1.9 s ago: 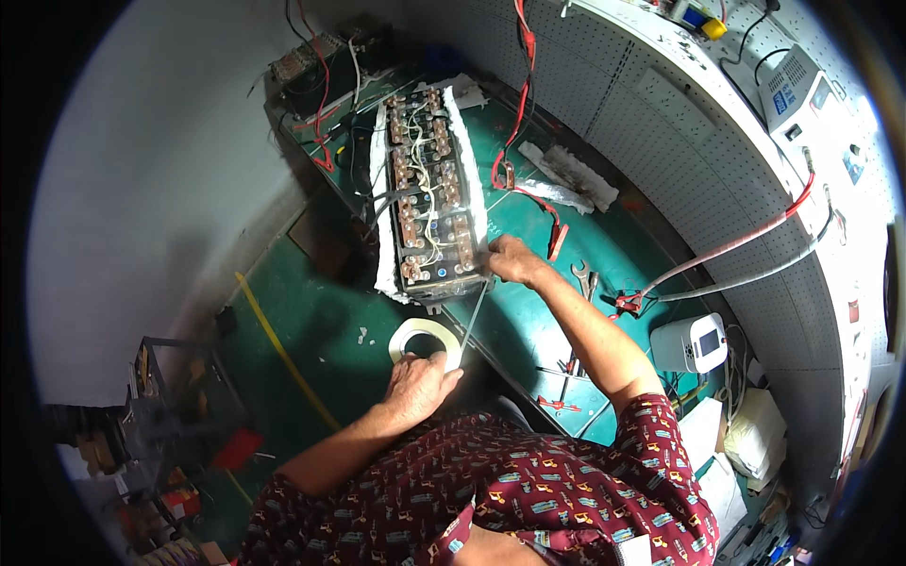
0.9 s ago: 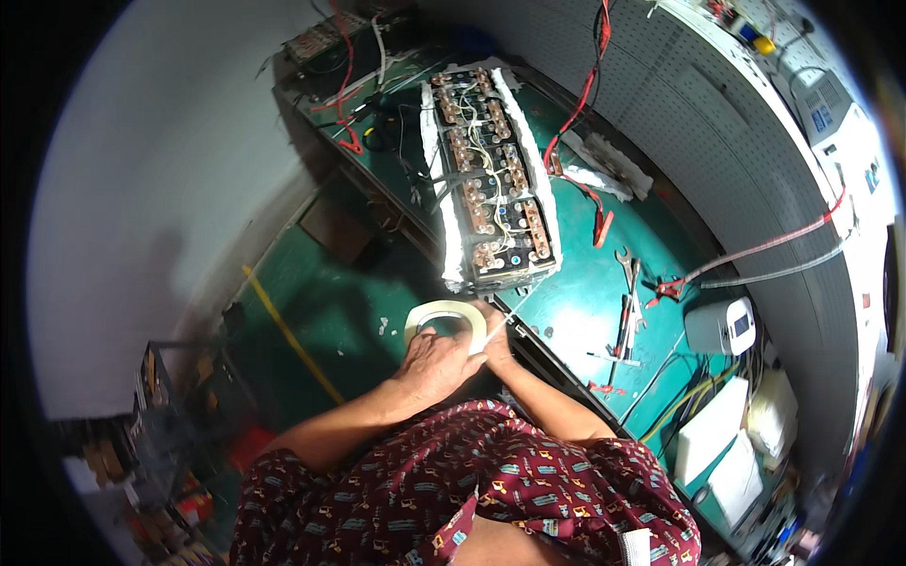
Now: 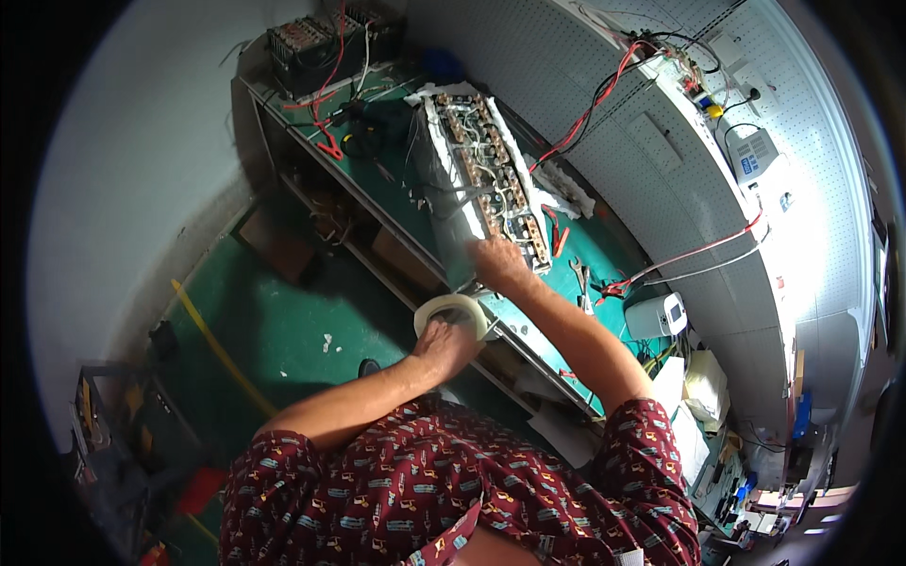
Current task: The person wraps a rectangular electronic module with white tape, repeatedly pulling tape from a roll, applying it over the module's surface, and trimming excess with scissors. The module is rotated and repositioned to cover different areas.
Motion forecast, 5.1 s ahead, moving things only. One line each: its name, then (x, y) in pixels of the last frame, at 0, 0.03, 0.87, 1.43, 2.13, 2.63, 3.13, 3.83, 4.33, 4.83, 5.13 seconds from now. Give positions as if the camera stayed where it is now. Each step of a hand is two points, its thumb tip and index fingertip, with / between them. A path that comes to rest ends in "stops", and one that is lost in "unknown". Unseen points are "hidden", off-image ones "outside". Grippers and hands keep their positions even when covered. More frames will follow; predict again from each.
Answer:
roll of whitish tape: (452, 318) (448, 318) (427, 288) (413, 256) (430, 281) (410, 271) (401, 264) (394, 264) (412, 278) (401, 270) (408, 218)
black and yellow scissors: (365, 147) (365, 147) (365, 147) (365, 147) (365, 147) (365, 147) (347, 168) (411, 218) (355, 189) (346, 165) (359, 169)
left hand: (477, 345)/(464, 334) (475, 343)/(462, 334) (443, 318)/(433, 310) (455, 266)/(447, 266) (353, 184)/(366, 178) (346, 161)/(362, 155) (321, 162)/(338, 157) (402, 209)/(404, 198) (334, 180)/(343, 170) (340, 170)/(339, 154) (344, 173)/(351, 154)
right hand: (481, 260)/(473, 248) (480, 261)/(474, 251) (490, 272)/(482, 262) (484, 282)/(477, 270) (447, 278)/(440, 271) (445, 276)/(427, 267) (436, 264)/(425, 251) (425, 255)/(415, 244) (443, 256)/(421, 252) (415, 254)/(405, 250) (406, 204)/(400, 205)

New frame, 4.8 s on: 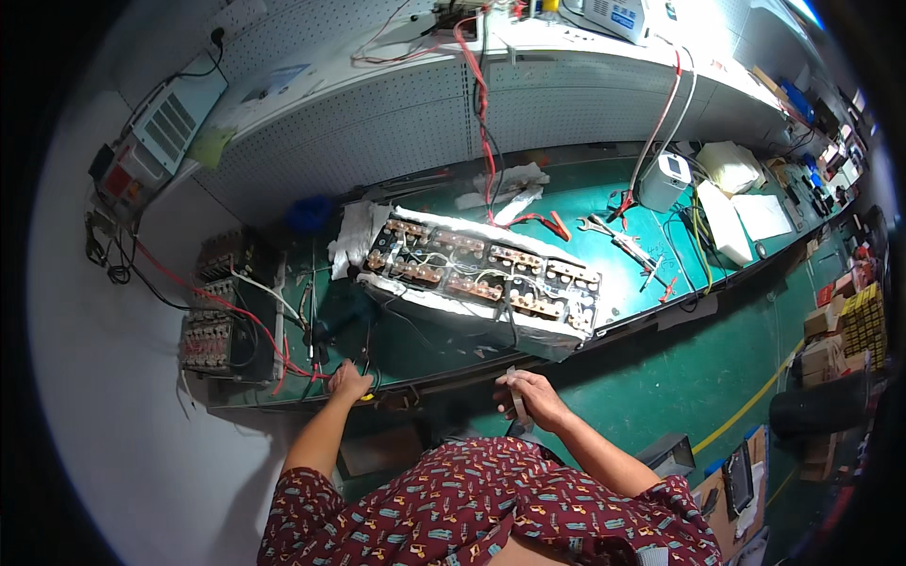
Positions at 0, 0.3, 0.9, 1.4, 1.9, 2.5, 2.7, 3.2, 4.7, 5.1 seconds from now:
roll of whitish tape: (517, 398) (491, 379) (436, 303) (422, 256) (418, 241) (401, 286) (400, 294) hidden (452, 207) (451, 206)
black and yellow scissors: (368, 371) (378, 360) (358, 350) (358, 350) (358, 350) hidden hidden hidden (362, 359) (333, 304)
left hand: (370, 380)/(352, 369) (373, 375)/(357, 357) (442, 356)/(435, 335) (427, 270)/(414, 281) (415, 226)/(416, 256) (406, 266)/(402, 260) (402, 288)/(409, 267) (401, 309)/(411, 282) (351, 376)/(343, 363) (319, 315)/(321, 288)
right hand: (511, 379)/(499, 383) (478, 375)/(469, 375) (412, 324)/(402, 299) (440, 226)/(435, 228) (439, 226)/(438, 223) (435, 235)/(432, 238) (424, 244)/(438, 247) (425, 258)/(441, 234) (444, 198)/(445, 207) (442, 198)/(442, 209)

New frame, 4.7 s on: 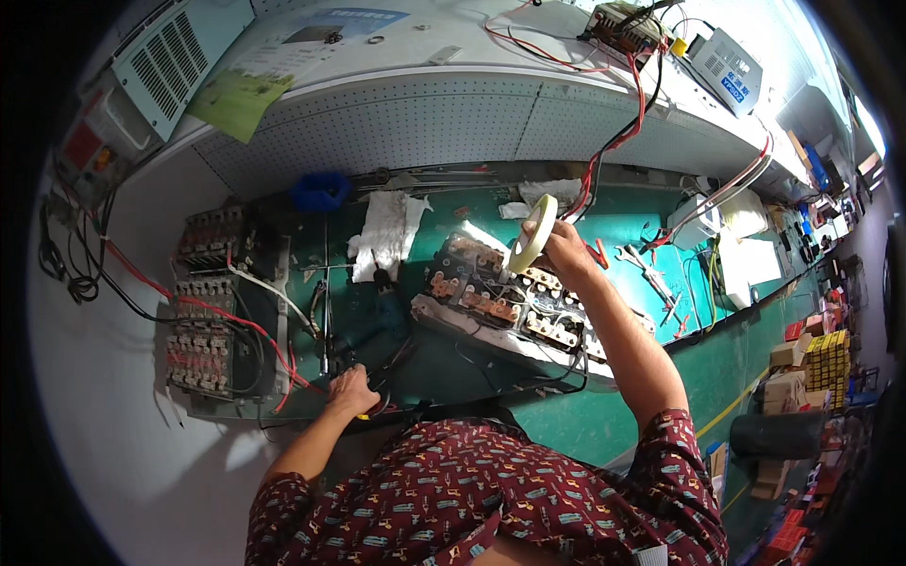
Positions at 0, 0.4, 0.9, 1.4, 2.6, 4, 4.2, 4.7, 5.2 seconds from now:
roll of whitish tape: (532, 235) (530, 232) (523, 238) (540, 246) (415, 223) (387, 309) (378, 347) (415, 362) (415, 360)
black and yellow scissors: (382, 374) (369, 325) (452, 238) (397, 327) hidden (351, 368) stops
left hand: (373, 395)/(361, 378) (353, 339)/(357, 306) (432, 266)/(449, 239) (383, 348)/(382, 321) (399, 211)/(411, 215) (388, 279)/(405, 271) (383, 308)/(397, 296) (412, 328)/(419, 305) (418, 331)/(423, 306)
right hand: (527, 224)/(521, 230) (523, 223)/(516, 232) (514, 227)/(513, 234) (524, 244)/(514, 248) (472, 205)/(466, 215) (464, 251)/(475, 229) (432, 305)/(430, 253) (435, 299)/(420, 264) (436, 298)/(427, 266)

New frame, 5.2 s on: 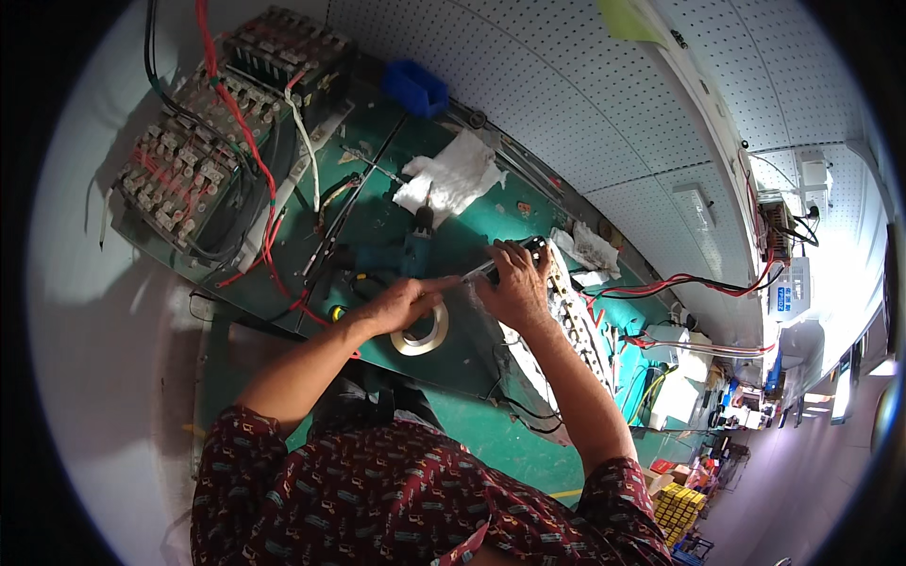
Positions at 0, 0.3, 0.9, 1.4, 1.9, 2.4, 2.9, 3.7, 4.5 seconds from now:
roll of whitish tape: (418, 324) (417, 319) (417, 346) (382, 309) (435, 356) (438, 354) (456, 379) (524, 441) (596, 380)
left hand: (439, 299)/(458, 278) (435, 299)/(455, 280) (427, 326)/(435, 297) (398, 298)/(428, 274) (443, 327)/(453, 302) (440, 321)/(442, 295) (434, 307)/(413, 266) (431, 312)/(415, 269) (597, 403)/(593, 394)
right hand: (480, 281)/(492, 246) (482, 284)/(491, 256) (481, 282)/(490, 258) (483, 281)/(495, 255) (480, 283)/(493, 255) (442, 407)/(436, 401) (449, 382)/(446, 374) (521, 450)/(517, 447) (600, 386)/(593, 377)

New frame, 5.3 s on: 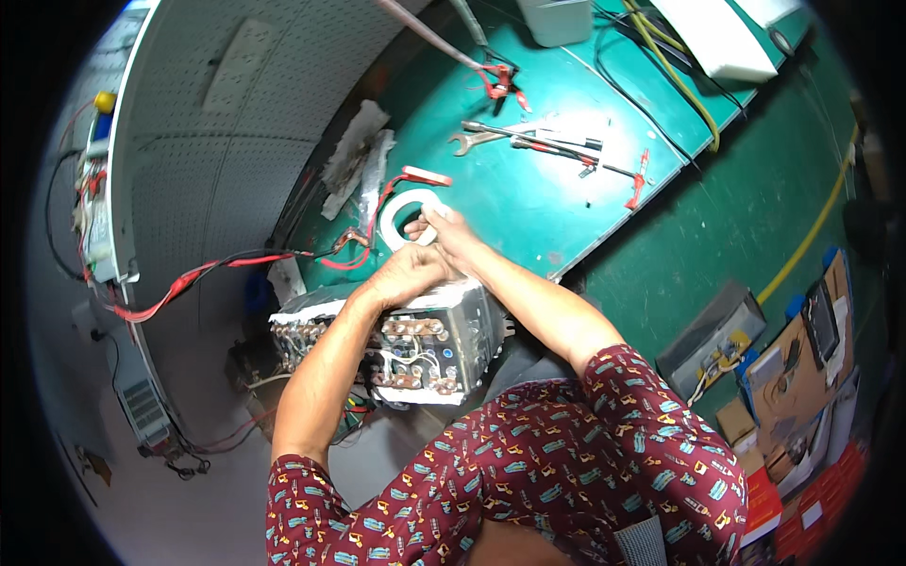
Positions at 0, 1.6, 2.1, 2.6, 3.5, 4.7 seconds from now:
roll of whitish tape: (412, 221) (335, 264) (315, 261) (321, 262) (314, 315) (376, 376)
red cable with alligator clamp: (388, 187) (382, 252) (379, 239) (407, 180) (322, 227) (322, 227)
left hand: (436, 269)/(439, 275) (325, 266)/(336, 255) (312, 264)/(314, 251) (316, 264)/(322, 248) (304, 307)/(314, 289) (353, 365)/(352, 348)
right hand: (426, 202)/(419, 210) (395, 263)/(407, 253) (371, 231)/(370, 228) (390, 175)/(381, 157) (361, 250)/(388, 233) (343, 413)/(349, 403)

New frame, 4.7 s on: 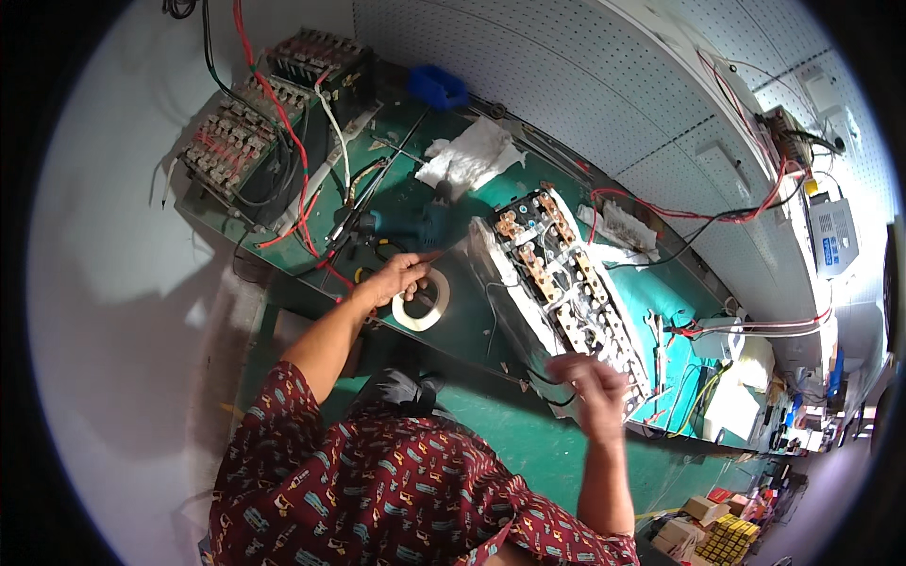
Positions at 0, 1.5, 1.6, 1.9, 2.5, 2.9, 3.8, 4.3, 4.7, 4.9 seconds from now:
roll of whitish tape: (419, 299) (455, 328) (454, 327) (448, 325) (443, 324) (450, 376) (513, 424) (554, 419) (584, 408) (596, 366)
black and yellow scissors: hidden (400, 279) (397, 279) (379, 267) (410, 262) (408, 283) stops
left hand: (428, 266)/(437, 254) (381, 275)/(398, 261) (377, 275)/(394, 260) (359, 268)/(365, 256) (390, 267)/(384, 256) (391, 271)/(398, 269) (499, 379)/(545, 352) (542, 376)/(553, 370) (548, 380)/(551, 378) (527, 350)/(527, 352)
right hand: (572, 364)/(559, 355) (459, 345)/(457, 342) (459, 345)/(457, 342) (452, 341)/(451, 338) (444, 342)/(450, 336) (453, 389)/(456, 385) (528, 449)/(527, 429) (566, 413)/(597, 370) (595, 383)/(590, 363) (610, 343)/(616, 327)

